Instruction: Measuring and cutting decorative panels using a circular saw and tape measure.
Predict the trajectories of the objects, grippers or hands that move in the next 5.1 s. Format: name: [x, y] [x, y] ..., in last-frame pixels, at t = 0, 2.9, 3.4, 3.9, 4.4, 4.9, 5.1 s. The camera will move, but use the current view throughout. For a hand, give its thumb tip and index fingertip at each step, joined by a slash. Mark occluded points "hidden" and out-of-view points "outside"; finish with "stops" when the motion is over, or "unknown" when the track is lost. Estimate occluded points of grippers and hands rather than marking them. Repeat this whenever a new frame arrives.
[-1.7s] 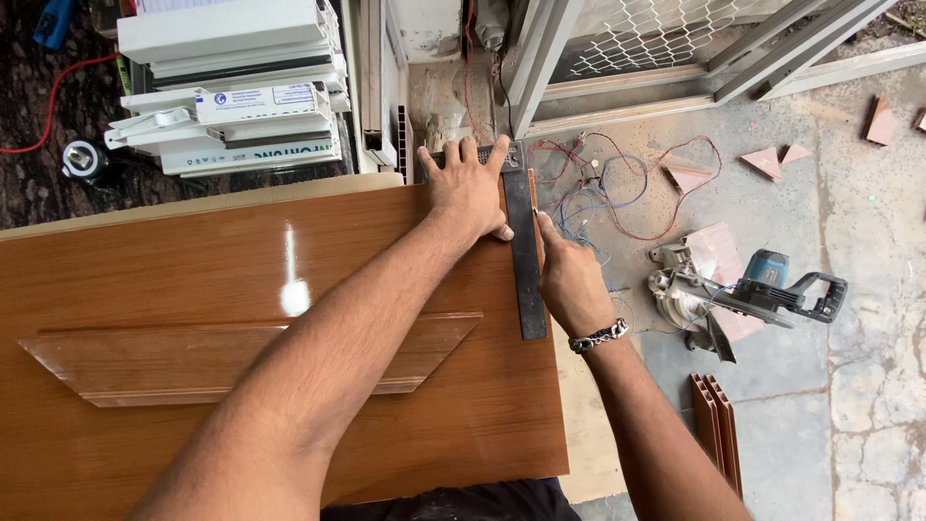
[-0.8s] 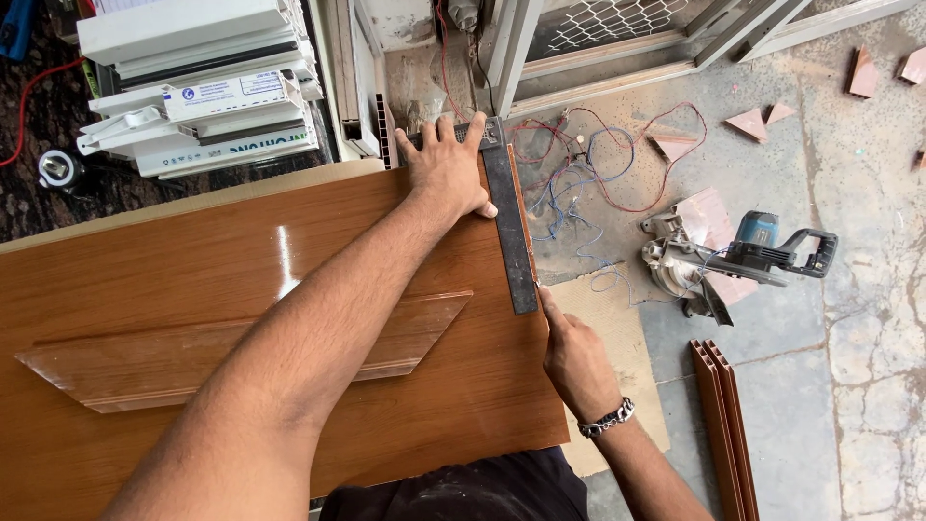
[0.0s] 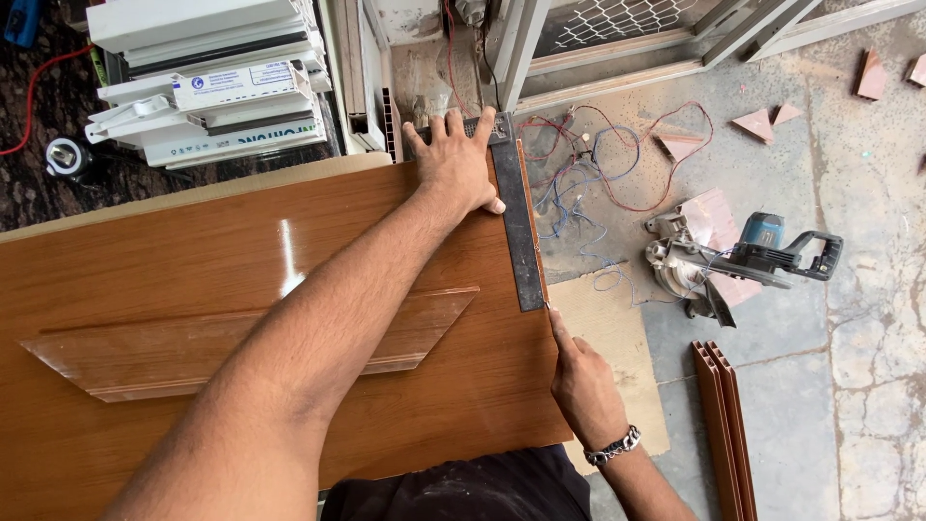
steel try square: [514, 207] outside stops
blue utility knife: [548, 308] hidden [578, 307] stops
brown mitred trim piece: [231, 350] [231, 350] [231, 350] [277, 334] [229, 418] [509, 354] [525, 342]
left hand: [502, 217]/[487, 108] [232, 29]/[212, 25] [217, 363]/[110, 400] [231, 281]/[213, 300] [191, 334]/[17, 375] [530, 272]/[421, 220] [556, 272]/[456, 215]
right hand: [564, 355]/[557, 304] [570, 278]/[571, 276] [572, 320]/[576, 315] [575, 325]/[578, 318] stops

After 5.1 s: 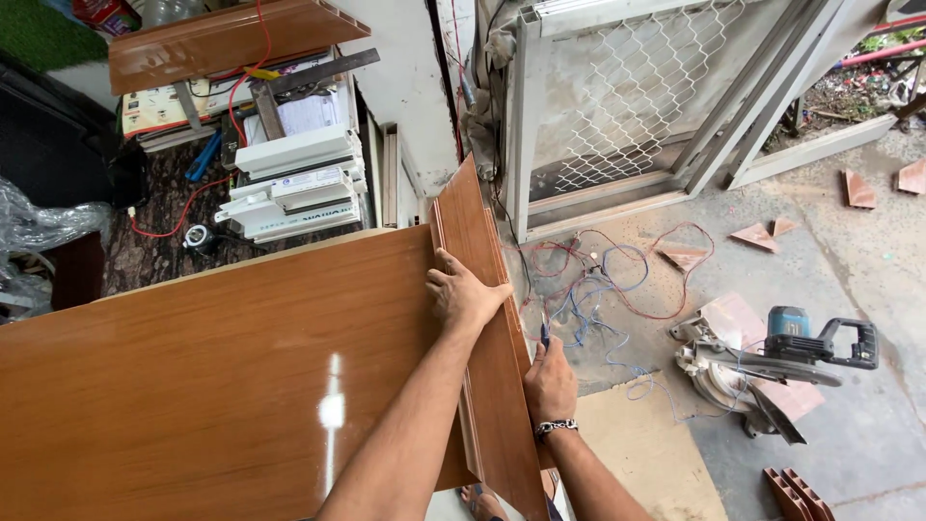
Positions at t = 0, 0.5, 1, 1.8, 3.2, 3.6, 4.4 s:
blue utility knife: [544, 333] [549, 322] [576, 316] [573, 477] stops
left hand: [511, 288]/[433, 247] [506, 284]/[433, 248] [501, 279]/[434, 259] [509, 287]/[447, 250] stops
right hand: [541, 343]/[545, 342] [533, 320]/[539, 320] [563, 313]/[559, 323] [538, 478]/[535, 489] [547, 469]/[544, 486] stops

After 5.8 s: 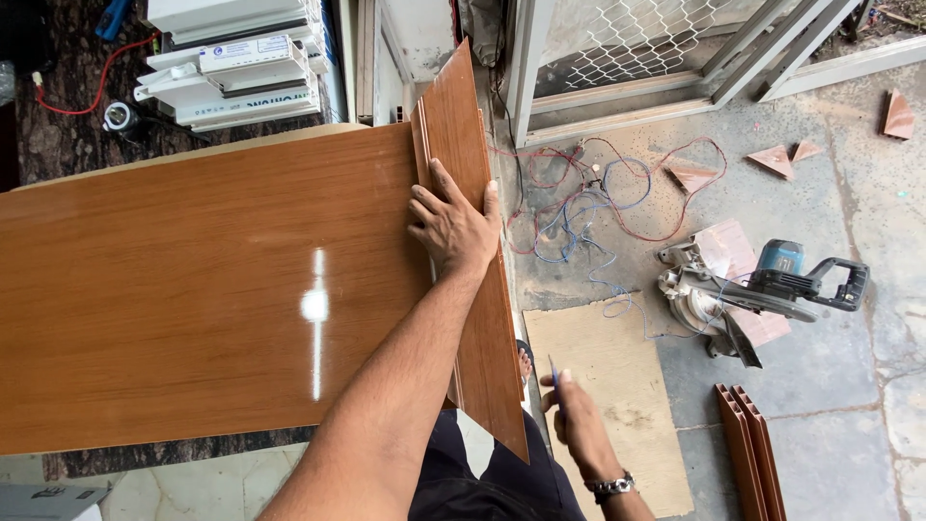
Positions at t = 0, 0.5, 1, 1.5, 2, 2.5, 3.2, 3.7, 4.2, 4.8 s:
blue utility knife: [556, 381] [508, 268] [508, 288] [528, 427] [511, 147] [488, 124] [485, 123] [494, 168] [524, 383] [532, 322]
brown mitred trim piece: [477, 268] [472, 254] [473, 251] [471, 246] [472, 262] [471, 257] [470, 257] [471, 248] [471, 249] [478, 269]
left hand: [492, 190]/[430, 161] [499, 196]/[426, 159] [497, 206]/[427, 159] [493, 206]/[426, 161] [481, 180]/[424, 158] [479, 184]/[425, 160] [479, 184]/[425, 160] [478, 183]/[429, 159] [481, 186]/[430, 161] [480, 180]/[407, 170]
right hand: [555, 382]/[538, 391] [511, 279]/[508, 261] [518, 306]/[511, 281] [540, 453]/[535, 431] [513, 167]/[514, 143] [494, 133]/[488, 117] [492, 128]/[487, 114] [505, 181]/[494, 168] [546, 432]/[531, 376] [524, 333]/[523, 330]

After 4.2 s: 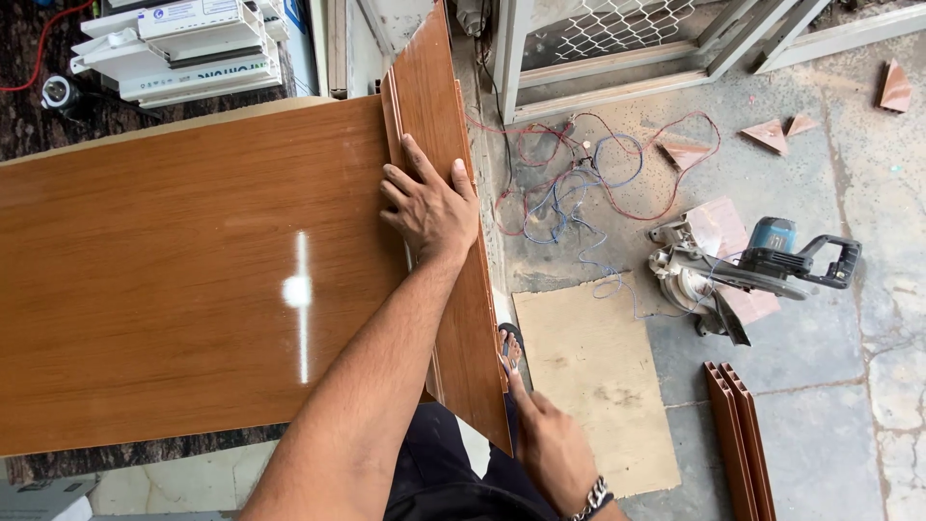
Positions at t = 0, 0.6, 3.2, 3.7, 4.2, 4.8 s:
blue utility knife: [508, 372] [515, 303] hidden hidden hidden outside
brown mitred trim piece: [449, 232] [456, 254] outside outside stops
left hand: [458, 163]/[401, 135] [457, 156]/[377, 145] outside outside [331, 258]/[314, 244] [289, 348]/[311, 239]
right hand: [530, 423]/[515, 364] [507, 320]/[507, 316] unknown

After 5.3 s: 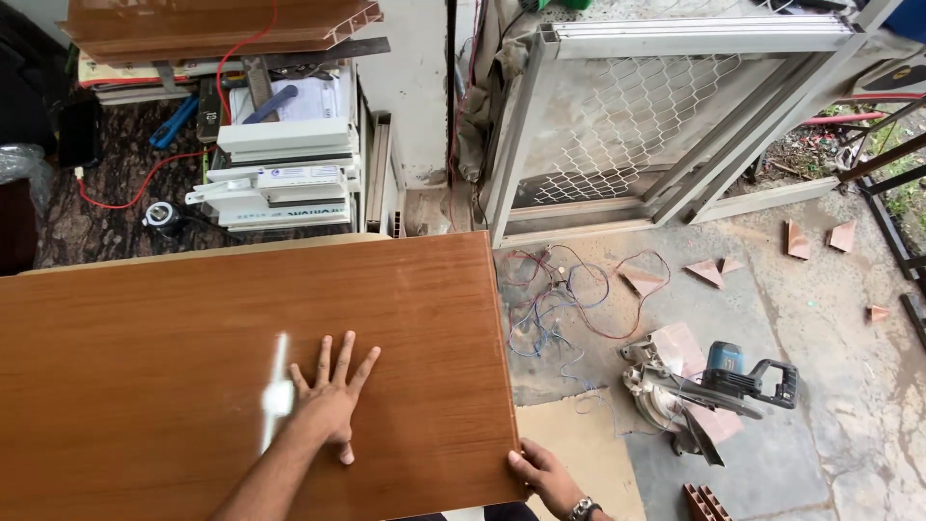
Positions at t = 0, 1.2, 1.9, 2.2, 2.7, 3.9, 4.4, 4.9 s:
green handheld circular saw: hidden outside outside outside [610, 358] outside outside outside
right hand: [513, 453]/[504, 449] outside outside outside [639, 323]/[634, 317] outside outside outside

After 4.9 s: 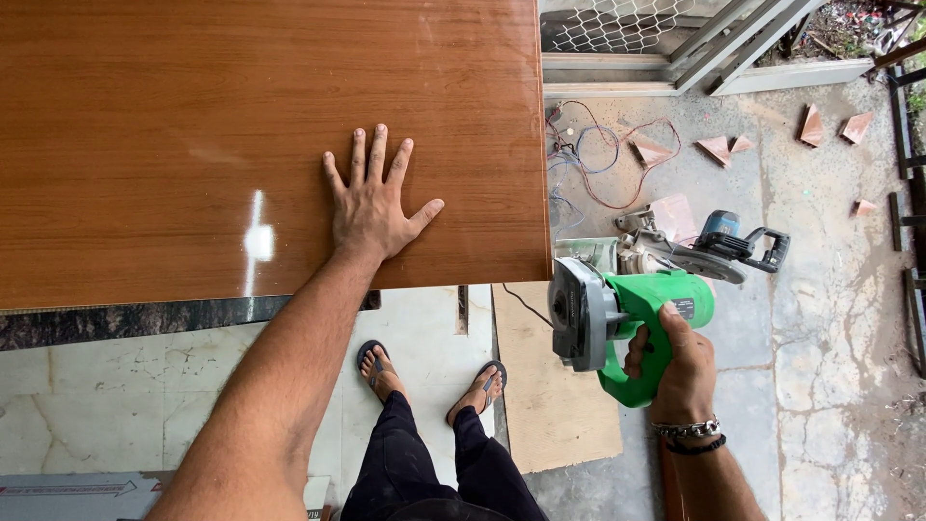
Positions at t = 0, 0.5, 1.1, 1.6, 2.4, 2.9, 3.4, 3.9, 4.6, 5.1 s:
green handheld circular saw: [628, 321] [625, 319] [620, 317] [614, 308] [613, 299] [612, 288] [611, 276] [608, 263] [609, 245] [609, 234]
right hand: [667, 310]/[641, 337] [663, 309]/[639, 336] [667, 303]/[646, 312] [670, 302]/[646, 313] [667, 284]/[644, 302] [666, 272]/[642, 288] [664, 262]/[639, 274] [663, 247]/[641, 260] [661, 226]/[641, 233] [659, 208]/[637, 217]

